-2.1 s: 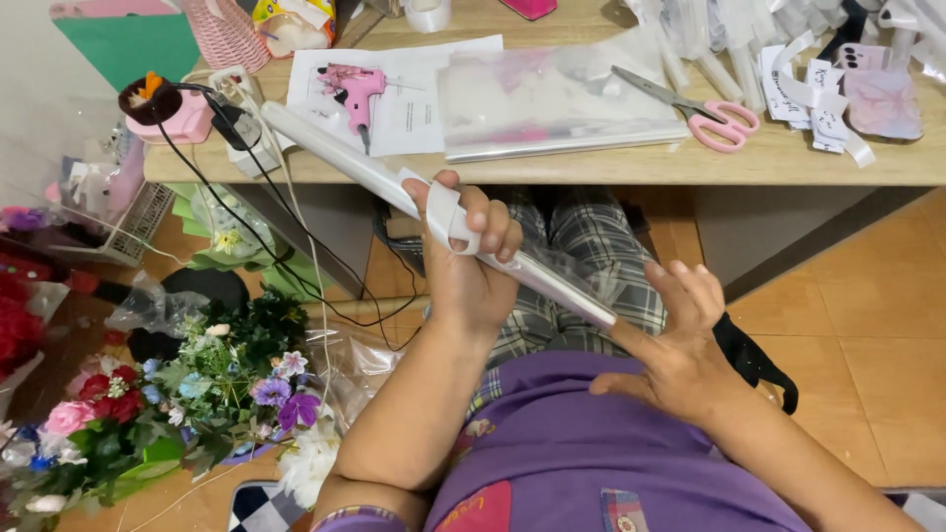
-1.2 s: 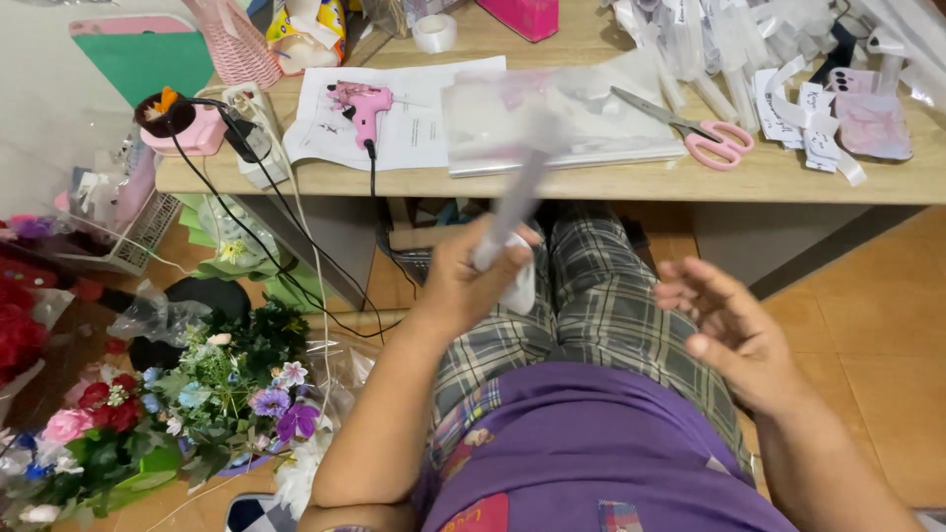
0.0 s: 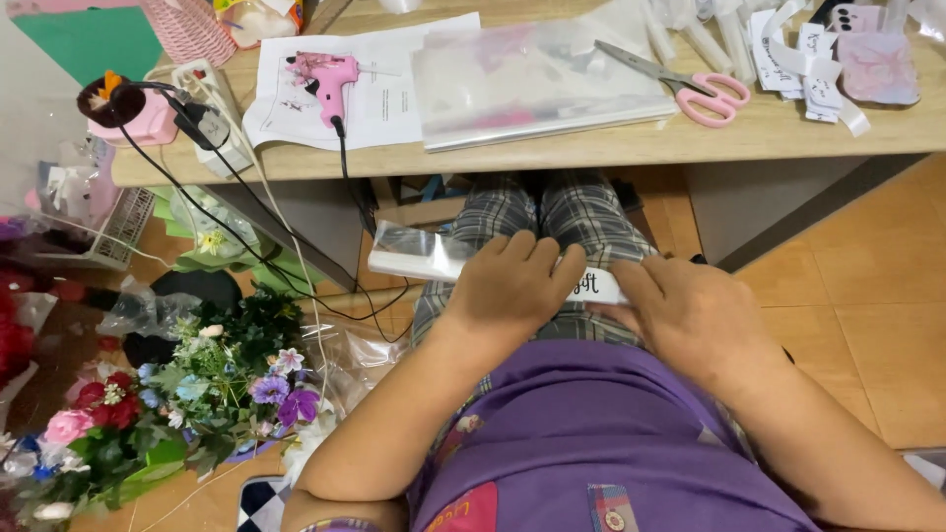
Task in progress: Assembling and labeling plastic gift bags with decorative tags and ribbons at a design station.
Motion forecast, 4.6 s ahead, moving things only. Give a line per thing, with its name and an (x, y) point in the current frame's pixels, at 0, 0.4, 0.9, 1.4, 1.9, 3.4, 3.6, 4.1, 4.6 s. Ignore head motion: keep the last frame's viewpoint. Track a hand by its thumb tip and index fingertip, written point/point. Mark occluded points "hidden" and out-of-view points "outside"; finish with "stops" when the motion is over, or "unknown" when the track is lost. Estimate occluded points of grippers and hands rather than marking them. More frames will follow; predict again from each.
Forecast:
rolled clear gift bag with label and ribbon handles: (554, 281) (562, 229) (519, 247) (546, 230) (583, 259) (469, 126) (438, 116) (440, 120) (468, 104)
left hand: (543, 248)/(553, 274) (540, 257)/(520, 231) (491, 223)/(504, 218) (566, 243)/(558, 231) (597, 278)/(592, 246) (482, 160)/(488, 167) (454, 145)/(466, 147) (454, 143)/(464, 150) (481, 137)/(487, 142)
right hand: (600, 303)/(623, 274) (627, 260)/(647, 245) (597, 290)/(606, 255) (637, 296)/(661, 212) (634, 289)/(644, 220) outside outside outside outside

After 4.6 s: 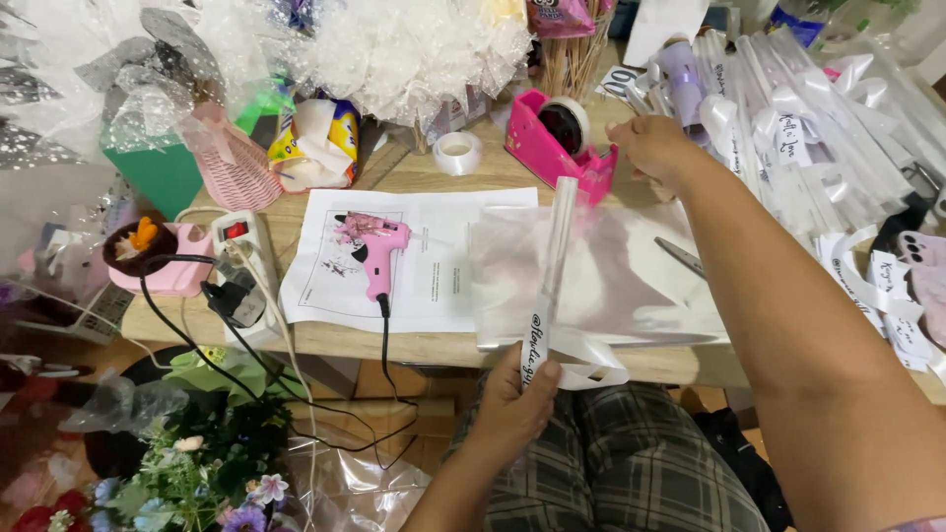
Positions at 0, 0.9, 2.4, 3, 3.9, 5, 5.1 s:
rolled clear gift bag with label and ribbon handles: (541, 322) (513, 320) (465, 348) (531, 382) (672, 527) (693, 509) (702, 505)
left hand: (556, 365)/(559, 364) (528, 356)/(533, 363) (479, 390)/(464, 372) (545, 427)/(513, 412) outside outside outside
right hand: (609, 122)/(628, 150) (618, 135)/(614, 136) (591, 160)/(585, 168) (604, 405)/(595, 401) (726, 514)/(723, 508) (726, 490)/(682, 447) (736, 483)/(694, 439)

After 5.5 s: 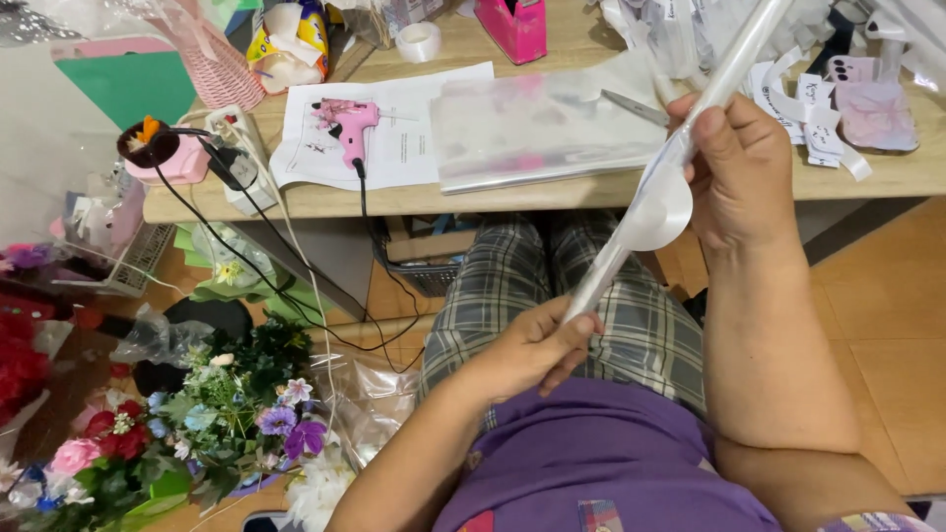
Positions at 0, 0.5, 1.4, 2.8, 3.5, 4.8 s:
rolled clear gift bag with label and ribbon handles: (673, 160) (580, 106) (475, 69) (455, 97) (455, 90) (483, 82)
pink tape dispenser: (511, 25) (511, 25) (511, 25) (506, 1) outside (507, 5)
left hand: (591, 326)/(599, 335) (536, 262)/(530, 269) (461, 206)/(480, 228) (453, 204)/(470, 222) (454, 201)/(471, 219) (500, 198)/(498, 226)
right hand: (705, 114)/(677, 110) (593, 57)/(579, 62) (489, 19)/(456, 64) outside outside (590, 102)/(588, 83)

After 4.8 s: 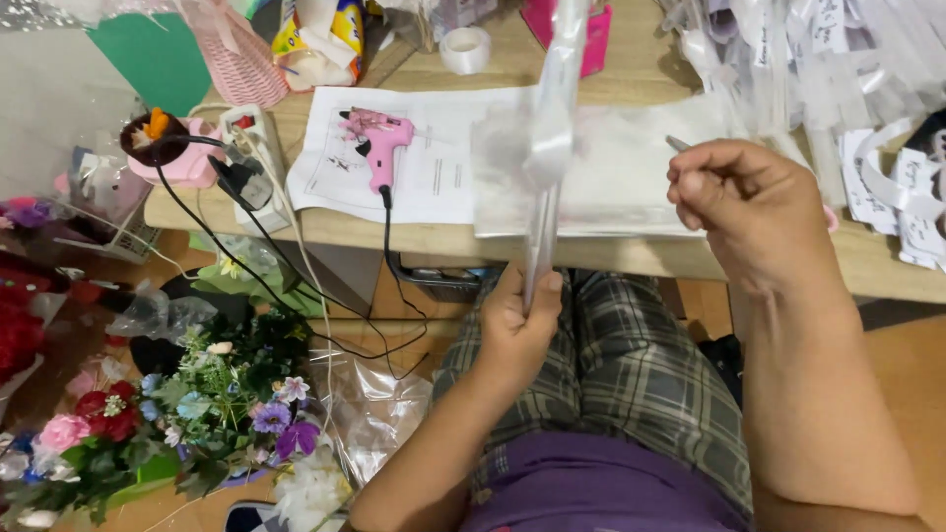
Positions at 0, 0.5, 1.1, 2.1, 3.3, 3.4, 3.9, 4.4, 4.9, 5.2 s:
rolled clear gift bag with label and ribbon handles: (551, 140) (712, 226) (751, 218) outside hidden hidden hidden hidden hidden hidden
loose white ribbon strip: (896, 192) (896, 192) (896, 192) (896, 192) (896, 192) (896, 192) (896, 194) outside (678, 111) (678, 111)
left hand: (554, 279)/(545, 303) (652, 367)/(644, 358) (673, 393)/(684, 418) (654, 310)/(682, 301) (813, 312)/(826, 305) (812, 321)/(830, 312) (800, 334)/(814, 323) (761, 311)/(779, 297) (699, 281)/(712, 270) (740, 300)/(758, 289)
right hand: (678, 186)/(679, 163) (688, 379)/(753, 307) (689, 383)/(726, 308) (934, 55)/outside outside (917, 222)/outside (906, 216)/outside outside (845, 146)/(885, 113) (925, 214)/outside

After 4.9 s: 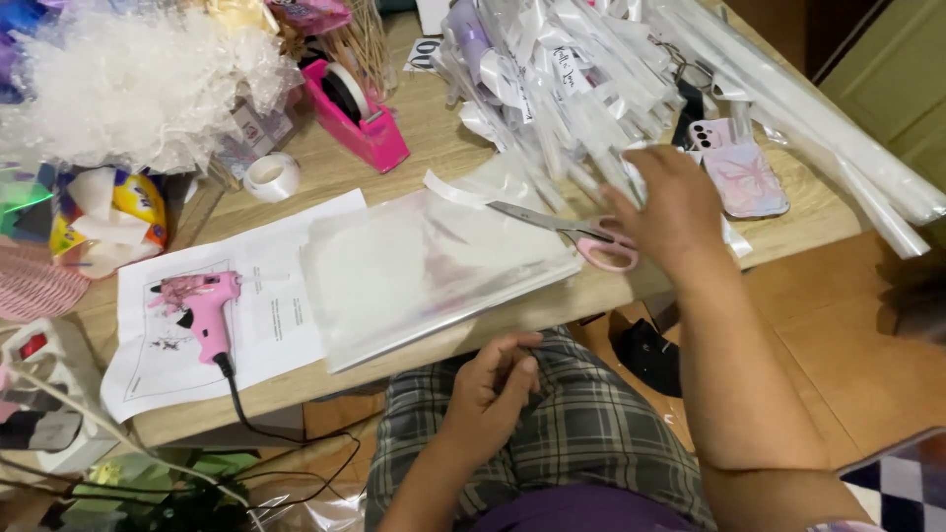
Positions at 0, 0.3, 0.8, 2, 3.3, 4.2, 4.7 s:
stack of 'Karya Kraft n' Love' tags: (724, 232) (724, 232) (691, 192) (459, 333) (442, 344) (415, 363) (423, 357)
stack of '@flowlie.gift' tags: (653, 185) (653, 185) (653, 185) (653, 185) (659, 183) (652, 171) (673, 181)
brown rubber band: hidden (696, 201) (689, 194) (464, 332) (454, 339) (427, 359) (436, 358)
small white paper scrap: hidden hidden hidden (432, 316) (430, 329) (404, 350) (417, 346)
left hand: (529, 361)/(542, 340) (572, 363)/(587, 343) (570, 366)/(583, 344) (410, 310)/(434, 272) (446, 354)/(416, 301) (419, 373)/(383, 317) (428, 371)/(395, 313)
right hand: (606, 188)/(623, 153) (700, 212)/(734, 226) (699, 217)/(722, 218) (518, 379)/(512, 328) (655, 205)/(695, 205) (645, 201)/(675, 178) (681, 200)/(695, 198)

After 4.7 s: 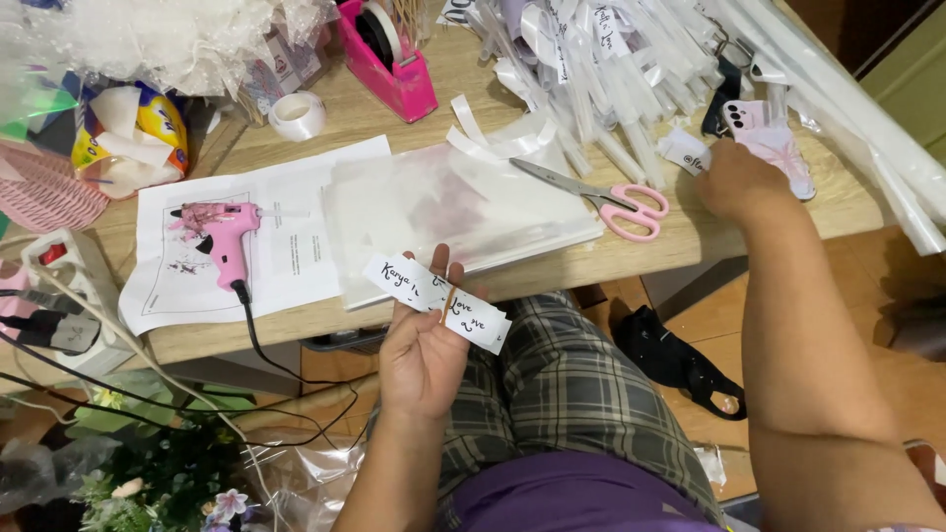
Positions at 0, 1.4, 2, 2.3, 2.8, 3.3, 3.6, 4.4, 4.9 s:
stack of 'Karya Kraft n' Love' tags: (438, 297) (457, 320) (482, 375) (464, 376) (470, 379) (449, 372) (331, 364) (444, 258) (420, 232)
stack of '@flowlie.gift' tags: (698, 157) (535, 196) stops
brown rubber band: (448, 303) (474, 322) (498, 369) (480, 366) (478, 390) (473, 398) (539, 401) (679, 188) (679, 188)
small white paper scrap: (435, 281) (468, 297) (568, 242) (598, 176) stops
left hand: (440, 314)/(411, 257) (449, 307)/(440, 259) (469, 370)/(469, 302) (432, 365)/(438, 316) (454, 346)/(473, 319) (423, 347)/(437, 324) (304, 352)/(298, 317) (418, 256)/(416, 197) (397, 249)/(400, 227)
right hand: (703, 176)/(717, 177) (476, 328)/(468, 323) (583, 271)/(586, 276) (592, 210)/(613, 159) (487, 382)/(478, 381) (496, 411)/(493, 408) (543, 407)/(548, 419) (508, 263)/(488, 226) (439, 225)/(433, 217)

